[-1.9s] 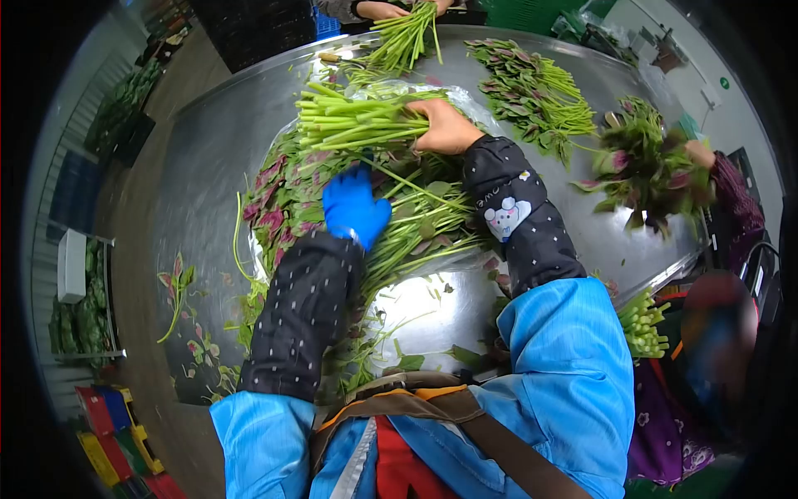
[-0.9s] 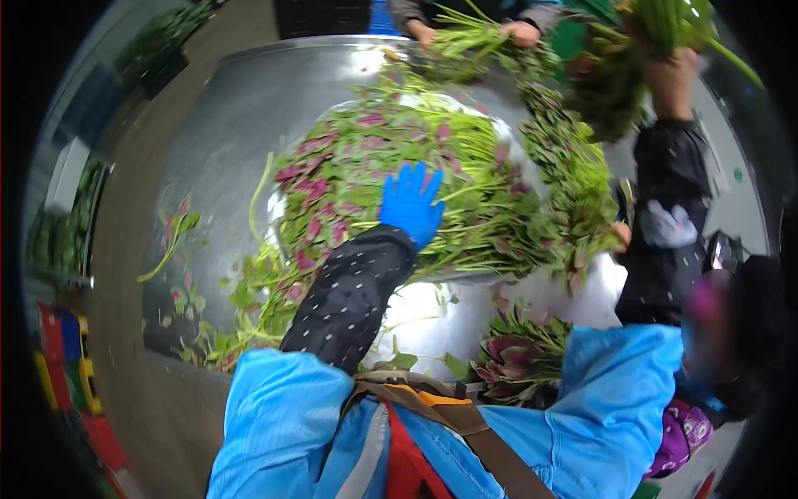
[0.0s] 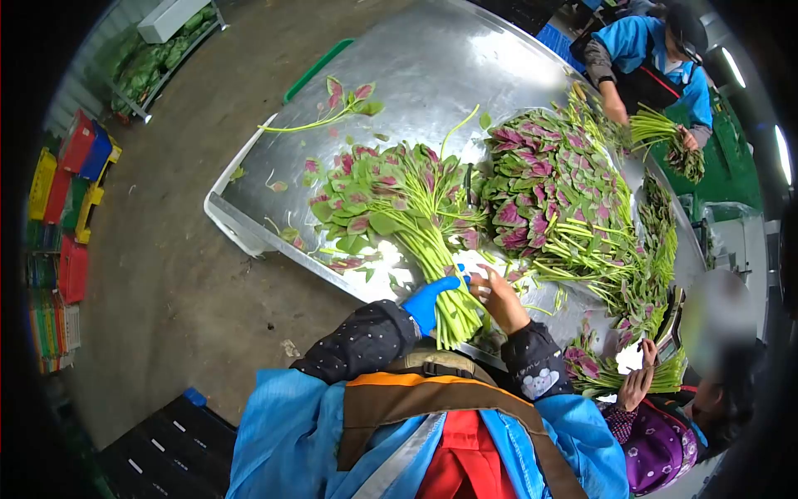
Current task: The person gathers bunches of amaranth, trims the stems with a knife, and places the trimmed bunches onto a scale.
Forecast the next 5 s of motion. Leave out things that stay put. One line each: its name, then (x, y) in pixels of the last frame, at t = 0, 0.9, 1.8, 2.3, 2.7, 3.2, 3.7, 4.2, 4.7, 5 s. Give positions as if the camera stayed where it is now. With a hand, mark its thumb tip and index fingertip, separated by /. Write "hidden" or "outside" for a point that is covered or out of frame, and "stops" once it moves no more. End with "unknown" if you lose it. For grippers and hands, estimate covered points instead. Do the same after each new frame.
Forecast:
bunch of amaranth: (409, 225) (410, 220) (346, 135) (289, 115) (336, 138) (352, 148) (350, 174) (369, 160) (377, 179) (384, 128)
wooden-handled knife: hidden hidden hidden hidden hidden (479, 196) (444, 184) (511, 245) (554, 291) (566, 335)
left hand: (456, 282)/(470, 282) (447, 285)/(446, 287) (334, 229)/(383, 185) (339, 108)/(370, 104) (364, 129)/(391, 129) (386, 141)/(406, 146) (395, 182)/(413, 187) (413, 173)/(419, 155) (419, 168)/(430, 150) (397, 104)/(414, 69)
right hand: (486, 278)/(476, 268) (440, 309)/(428, 304) (383, 264)/(388, 254) (519, 199)/(503, 212) (471, 183)/(481, 178) (475, 197)/(483, 195) (447, 181)/(445, 166) (453, 205)/(456, 194) (528, 286)/(536, 282) (548, 324)/(550, 332)

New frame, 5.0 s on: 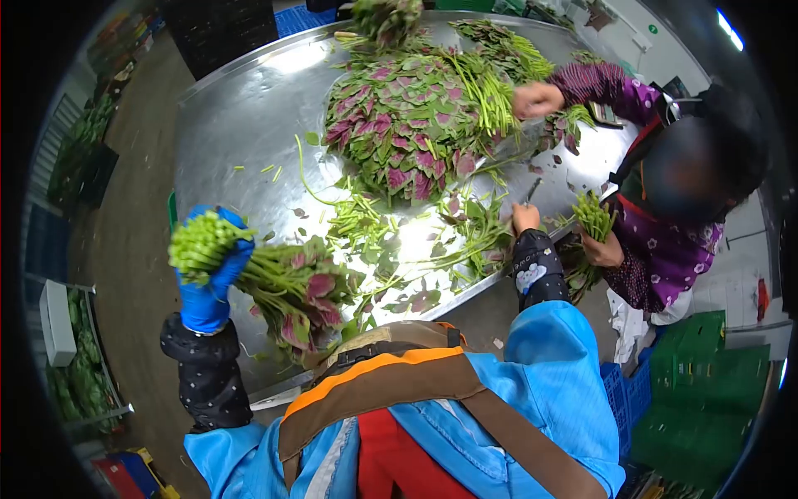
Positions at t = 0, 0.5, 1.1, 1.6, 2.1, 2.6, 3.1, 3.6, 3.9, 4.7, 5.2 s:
bunch of amaranth: (259, 272) (266, 218) (354, 243) (378, 255) (388, 281) (386, 287) (384, 289) (385, 296) (376, 301) (389, 301) (385, 302)
left hand: (245, 247)/(224, 214) (257, 165)/(241, 136) (193, 276)/(198, 263) (256, 271)/(251, 262) (226, 253)/(222, 245) (233, 276)/(225, 262) (281, 274)/(271, 267) (296, 278)/(292, 261) (214, 249)/(214, 242) (272, 261)/(263, 266) (262, 256)/(241, 239)
right hand: (511, 204)/(518, 206) (300, 259)/(285, 156) (362, 242)/(344, 227) (395, 261)/(379, 259) (404, 309)/(382, 289) (402, 319)/(381, 301) (397, 323)/(371, 304) (399, 329)/(374, 308) (392, 334)/(368, 309) (402, 330)/(377, 314) (402, 334)/(374, 312)

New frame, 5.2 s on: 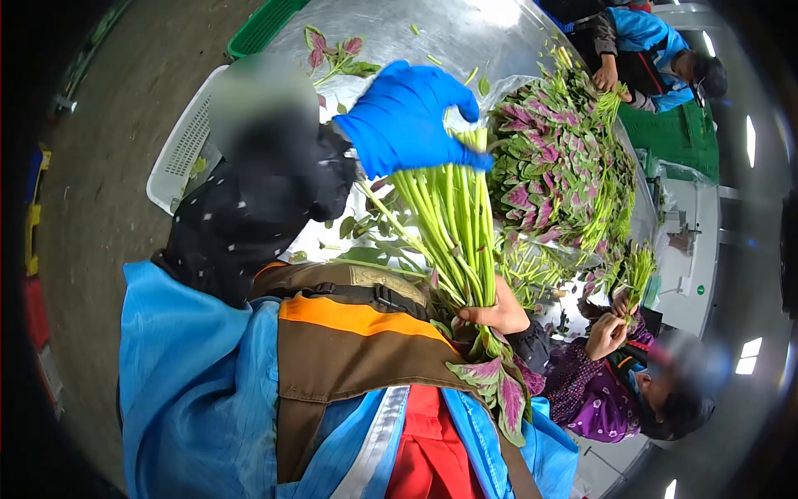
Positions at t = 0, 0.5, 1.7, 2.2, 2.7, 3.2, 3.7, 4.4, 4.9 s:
bunch of amaranth: (474, 284) (478, 290) (463, 284) (461, 284) (461, 287) (490, 282) (493, 283) (505, 264) (517, 242)
left hand: (465, 149)/(467, 114) (489, 198)/(488, 183) (435, 147)/(436, 140) (447, 166)/(448, 159) (465, 261)/(470, 253) (458, 206)/(433, 197) (404, 148)/(391, 141) (516, 271)/(524, 227) (543, 254)/(563, 221)
right hand: (463, 320)/(451, 280) (463, 315)/(454, 277) (456, 313)/(448, 282) (451, 315)/(442, 276) (452, 313)/(447, 283) (480, 304)/(465, 260) (487, 308)/(475, 267) (475, 316)/(477, 293) (485, 268)/(517, 216)

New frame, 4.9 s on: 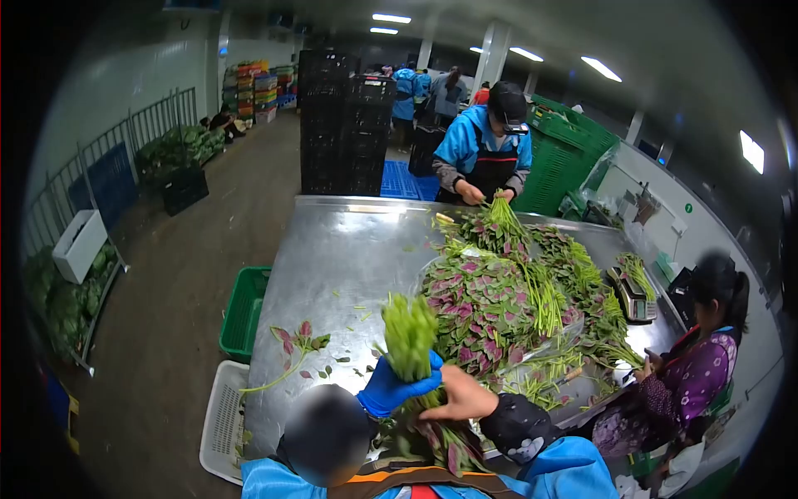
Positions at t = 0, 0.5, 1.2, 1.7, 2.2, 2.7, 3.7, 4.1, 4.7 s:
bunch of amaranth: (421, 387) (388, 374) (382, 387) stops
left hand: (434, 382)/(434, 359) (405, 406)/(424, 402) (402, 420)/(407, 421) (390, 424)/(394, 418) (387, 421)/(391, 419) (387, 419)/(392, 421) (392, 413)/(397, 411) (405, 428)/(409, 423) (400, 436)/(402, 420)
right hand: (424, 410)/(414, 375) (410, 443)/(404, 439) (394, 430)/(385, 432) (398, 419)/(393, 422) (398, 423)/(393, 421) (403, 424)/(398, 422) (396, 417)/(390, 418) (393, 435)/(393, 408) (399, 397)/(403, 378)

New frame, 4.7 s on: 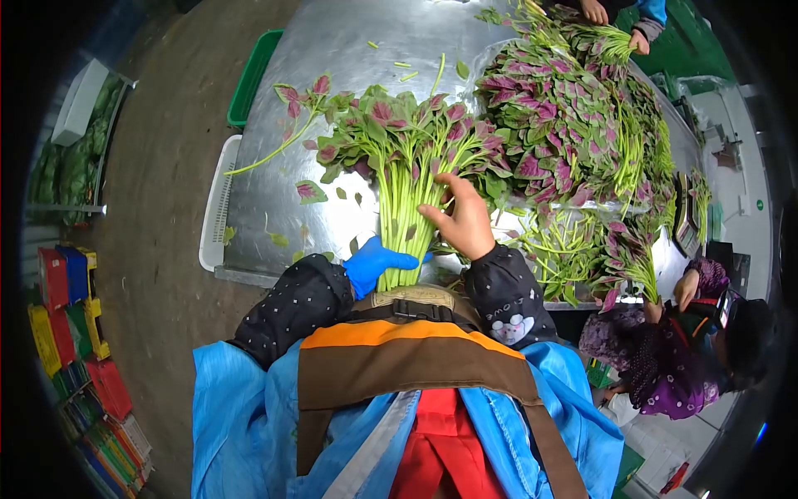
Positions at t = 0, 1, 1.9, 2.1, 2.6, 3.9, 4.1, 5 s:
bunch of amaranth: (407, 181) (406, 183) (410, 184) (408, 182) (410, 183) (411, 181) (406, 174) (434, 176)
left hand: (413, 263)/(421, 236) (393, 274)/(419, 238) (397, 267)/(422, 235) (394, 271)/(423, 234) (391, 266)/(421, 235) (398, 271)/(412, 243) (400, 271)/(414, 240) (407, 275)/(426, 236)
right hand: (427, 205)/(441, 178) (430, 231)/(422, 222) (467, 251)/(459, 252) (441, 170)/(446, 155) (494, 218)/(488, 205) (409, 251)/(405, 250) (409, 212)/(397, 196) (534, 241)/(540, 226)

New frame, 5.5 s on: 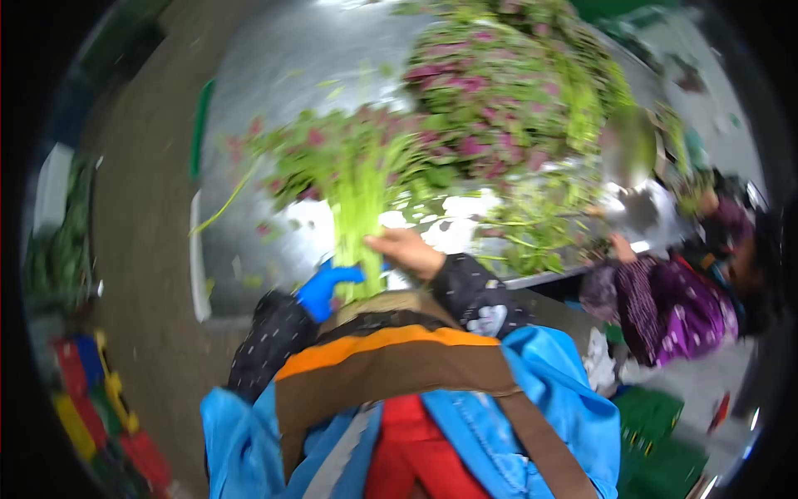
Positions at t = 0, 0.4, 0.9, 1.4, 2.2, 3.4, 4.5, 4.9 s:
bunch of amaranth: (359, 193) (349, 195) (355, 193) (355, 195) (349, 198) (416, 180) (382, 159) (371, 158)
left hand: (360, 279)/(373, 255) (362, 280)/(370, 252) (344, 286)/(358, 266) (341, 287)/(355, 272) (372, 270)/(374, 256) (368, 298)/(377, 266) (404, 252)/(402, 230) (399, 251)/(397, 224)
right hand: (366, 240)/(364, 247) (360, 242)/(361, 243) (350, 265)/(346, 259) (358, 278)/(361, 264) (378, 231)/(370, 237) (372, 290)/(365, 245) (488, 243)/(484, 219) (408, 253)/(408, 243)

